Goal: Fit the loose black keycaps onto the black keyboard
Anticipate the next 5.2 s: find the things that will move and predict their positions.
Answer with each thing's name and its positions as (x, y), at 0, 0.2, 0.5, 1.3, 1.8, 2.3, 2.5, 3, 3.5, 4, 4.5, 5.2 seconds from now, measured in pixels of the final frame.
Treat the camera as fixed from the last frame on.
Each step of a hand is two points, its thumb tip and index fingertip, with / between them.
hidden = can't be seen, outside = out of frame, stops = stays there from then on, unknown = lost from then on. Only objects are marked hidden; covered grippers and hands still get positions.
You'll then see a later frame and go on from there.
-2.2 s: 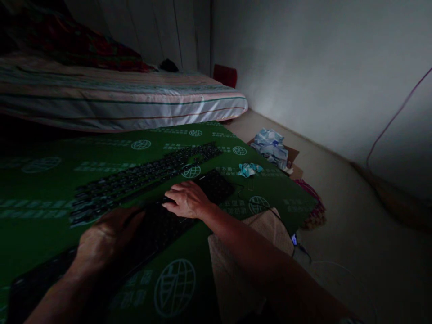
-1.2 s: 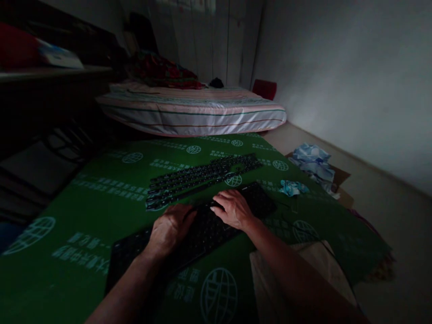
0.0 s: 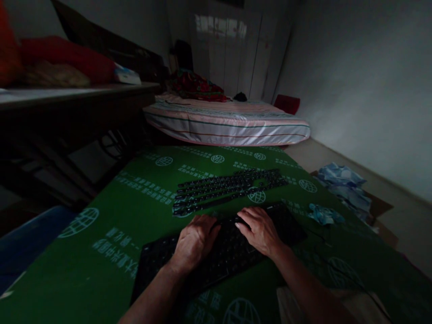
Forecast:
small black keycap: hidden hidden hidden hidden (236, 175) (234, 173) (239, 189) (247, 216) stops
right hand: (239, 223)/(236, 217) (239, 223)/(236, 217) (240, 221)/(236, 216) (237, 173)/(234, 175) (236, 176)/(233, 175) (234, 175)/(232, 174) (239, 193)/(237, 191) (248, 220)/(245, 219) stops

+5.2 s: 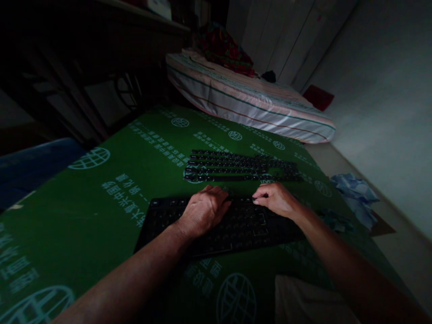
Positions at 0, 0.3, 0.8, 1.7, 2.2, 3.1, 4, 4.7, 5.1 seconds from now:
left hand: (229, 202)/(226, 200) (229, 203)/(226, 201) (229, 202)/(226, 201) (229, 202)/(227, 200) (229, 202)/(226, 200) (248, 201)/(252, 197) stops

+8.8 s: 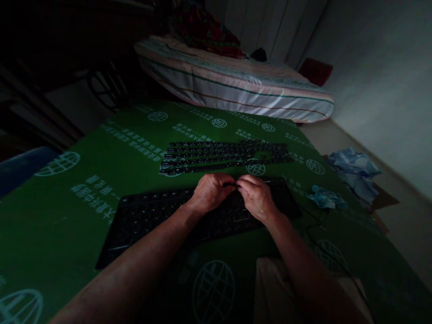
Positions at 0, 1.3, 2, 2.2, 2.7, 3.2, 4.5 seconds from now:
left hand: (233, 188)/(236, 187) (234, 188)/(235, 190) (233, 188)/(234, 191) (234, 188)/(235, 189) (231, 188)/(238, 187) (224, 174)/(226, 171) (227, 178)/(230, 176)

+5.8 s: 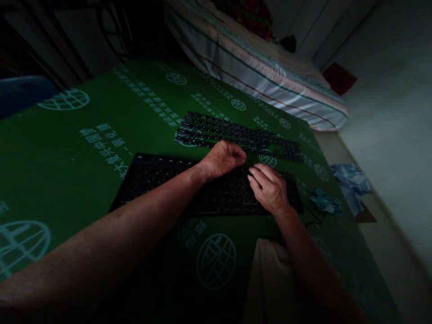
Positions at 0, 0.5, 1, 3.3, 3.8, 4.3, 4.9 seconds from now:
right hand: (251, 177)/(247, 171) (247, 178)/(243, 172) (244, 178)/(241, 170) (245, 168)/(248, 170) stops

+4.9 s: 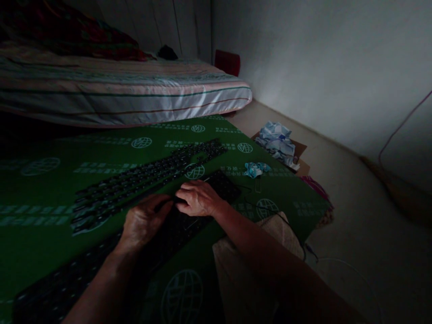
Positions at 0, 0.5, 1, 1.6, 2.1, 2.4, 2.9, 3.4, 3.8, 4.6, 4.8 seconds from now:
small black keycap: hidden hidden hidden hidden hidden hidden hidden (171, 158) (170, 159) (184, 195) (185, 198)
left hand: (171, 203)/(172, 201) (172, 204)/(173, 201) (171, 207)/(172, 199) (170, 212)/(172, 204) (169, 214)/(172, 209) (168, 216)/(172, 208) (168, 218)/(172, 209) (168, 218)/(173, 211) (168, 218)/(173, 212) (172, 215)/(174, 209) (172, 215)/(175, 208)
right hand: (176, 205)/(182, 202) (177, 206)/(181, 201) (178, 204)/(180, 201) (178, 207)/(176, 204) (178, 207)/(174, 206) (175, 201)/(172, 204) (172, 155)/(172, 159) (173, 159)/(170, 160) (173, 159)/(170, 160) (186, 194)/(184, 198) (187, 199)/(185, 202)

